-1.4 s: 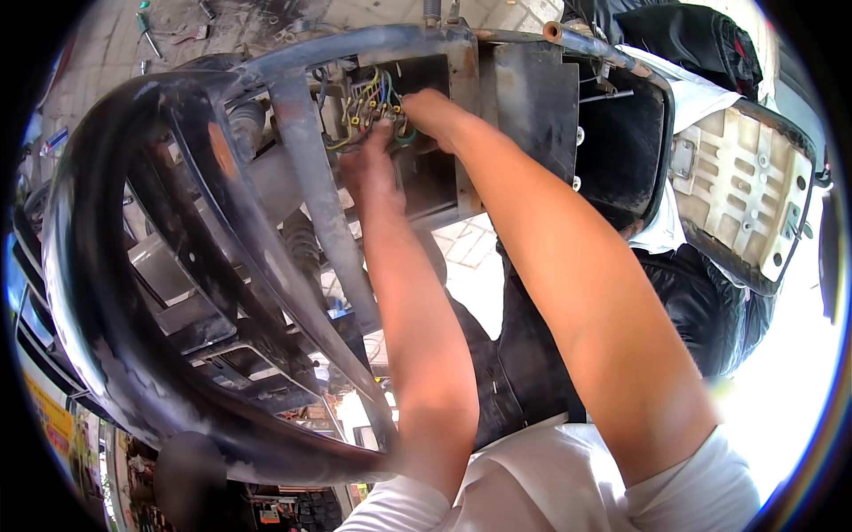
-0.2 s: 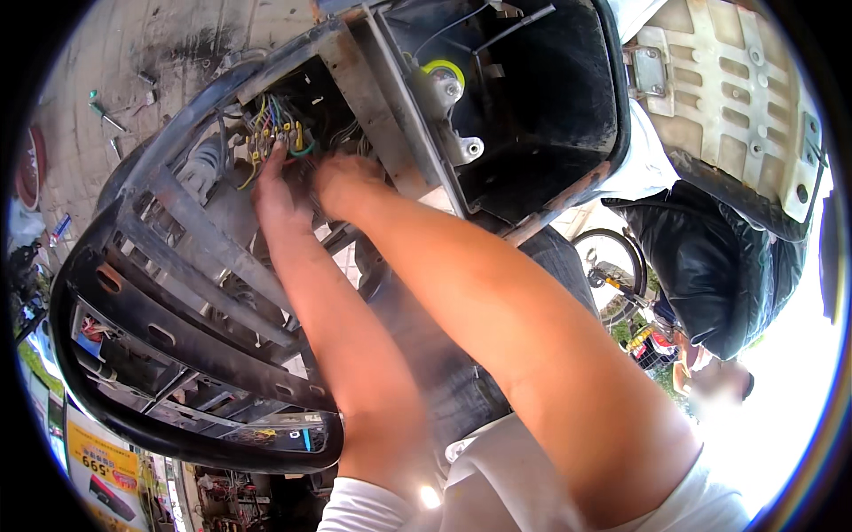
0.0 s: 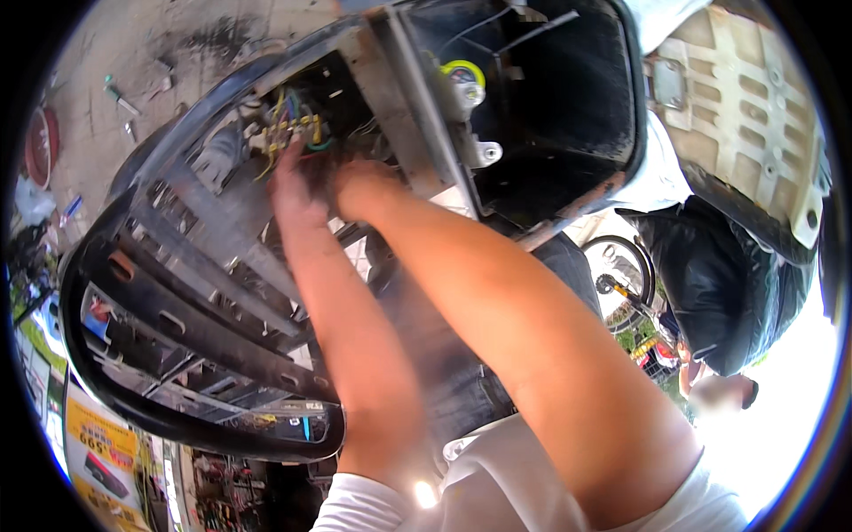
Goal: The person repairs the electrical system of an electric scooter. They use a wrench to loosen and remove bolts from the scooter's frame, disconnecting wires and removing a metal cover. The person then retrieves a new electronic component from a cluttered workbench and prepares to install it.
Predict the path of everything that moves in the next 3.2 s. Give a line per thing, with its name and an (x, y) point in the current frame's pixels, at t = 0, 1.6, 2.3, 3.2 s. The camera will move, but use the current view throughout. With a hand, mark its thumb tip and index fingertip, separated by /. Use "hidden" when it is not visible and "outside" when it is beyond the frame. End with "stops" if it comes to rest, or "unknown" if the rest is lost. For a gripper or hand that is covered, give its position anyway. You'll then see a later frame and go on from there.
left hand: (299, 136)/(301, 138) (316, 127)/(314, 127) (309, 136)/(311, 133) (324, 136)/(333, 127)
right hand: (348, 196)/(348, 169) (349, 84)/(362, 78) (345, 69)/(362, 62) (273, 122)/(305, 81)

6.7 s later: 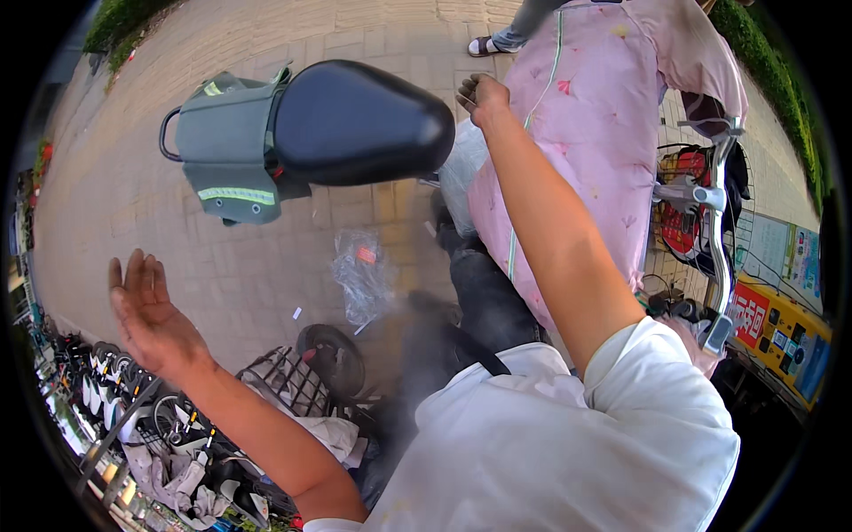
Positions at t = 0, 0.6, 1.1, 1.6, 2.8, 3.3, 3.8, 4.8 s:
pink quilted windshield cover: (586, 146) (586, 146) (544, 98) (468, 20) hidden hidden hidden hidden
right hand: (475, 76)/(470, 75) (461, 143)/(464, 147) (480, 206)/(481, 213) (450, 135)/(448, 132) (286, 426)/(280, 414) (383, 463)/(376, 452) outside (444, 493)/(439, 488)

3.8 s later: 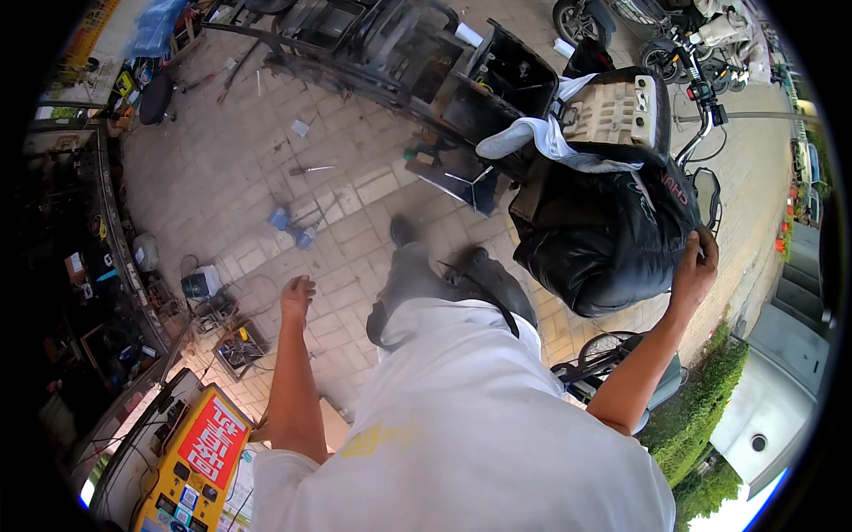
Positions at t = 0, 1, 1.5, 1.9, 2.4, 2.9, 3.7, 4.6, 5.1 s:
left hand: (306, 276)/(309, 277) (372, 137)/(370, 146) (435, 72)/(435, 79) (447, 69)/(442, 75) (451, 66)/(446, 70) (446, 68)/(445, 75) (445, 71)/(447, 74) (445, 66)/(444, 70) (444, 69)/(444, 78)
right hand: (696, 234)/(698, 229) (524, 99)/(525, 102) (515, 103)/(515, 102) (516, 106)/(516, 107) (515, 106)/(515, 105) (450, 28)/(452, 29) (444, 64)/(450, 68) stops

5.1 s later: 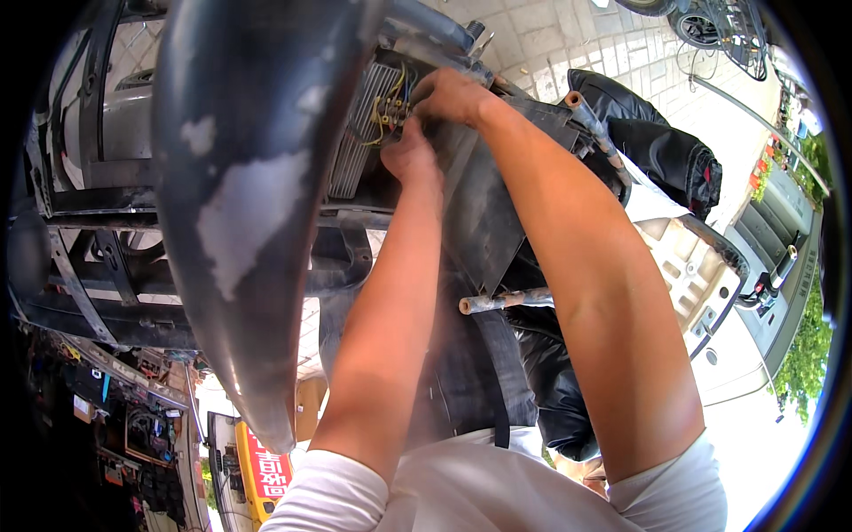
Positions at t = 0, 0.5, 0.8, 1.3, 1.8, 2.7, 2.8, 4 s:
left hand: (413, 116)/(413, 123) (414, 118)/(411, 119) (417, 144)/(406, 138) (314, 365)/(308, 341) (329, 462)/(330, 459) (212, 416)/(209, 412) (201, 413)/(199, 408) (102, 414)/(102, 411)
right hand: (419, 112)/(415, 100) (414, 113)/(414, 103) (418, 110)/(416, 100) (489, 213)/(486, 180) (472, 336)/(474, 336) (192, 335)/(201, 326) (155, 323)/(164, 316) unknown

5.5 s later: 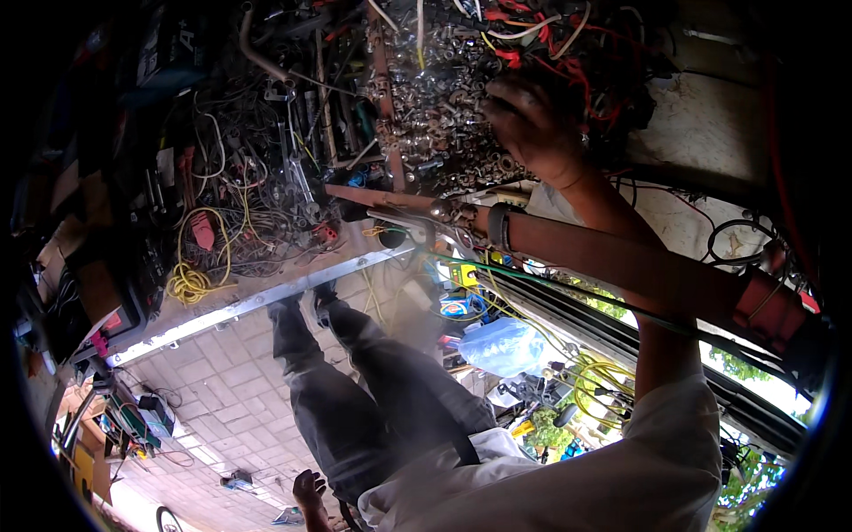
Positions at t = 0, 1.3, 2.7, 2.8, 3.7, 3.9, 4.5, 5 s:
left hand: (309, 475)/(309, 471) (309, 470)/(310, 466) (302, 466)/(301, 462) (302, 467)/(303, 462) (300, 464)/(301, 461) (300, 462)/(302, 459) (305, 456)/(308, 454) (310, 457)/(312, 455)
right hand: (505, 125)/(486, 108) (503, 157)/(487, 148) (503, 137)/(490, 114) (490, 172)/(473, 155) (485, 173)/(478, 160) (482, 178)/(472, 165) (485, 178)/(466, 166) (472, 185)/(468, 168)

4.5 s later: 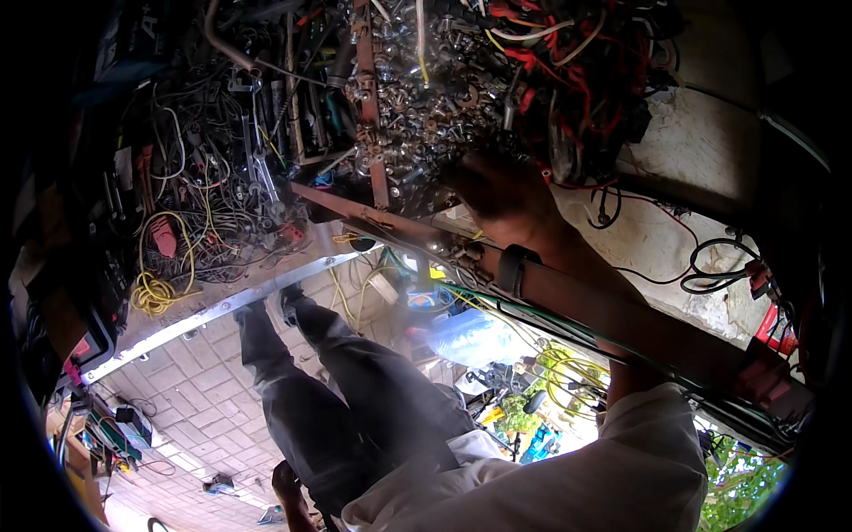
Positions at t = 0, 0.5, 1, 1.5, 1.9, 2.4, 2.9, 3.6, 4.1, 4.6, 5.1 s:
small metal fastener: hidden hidden (511, 154) (357, 518) outside outside outside outside outside outside hidden
left hand: (287, 465)/(289, 462) (291, 464)/(293, 461) (292, 463)/(292, 458) (299, 487)/(291, 477) outside outside outside outside outside outside outside
right hand: (468, 186)/(450, 174) (455, 194)/(452, 176) (524, 161)/(494, 153) (466, 303)/(452, 289) outside outside outside outside outside outside outside

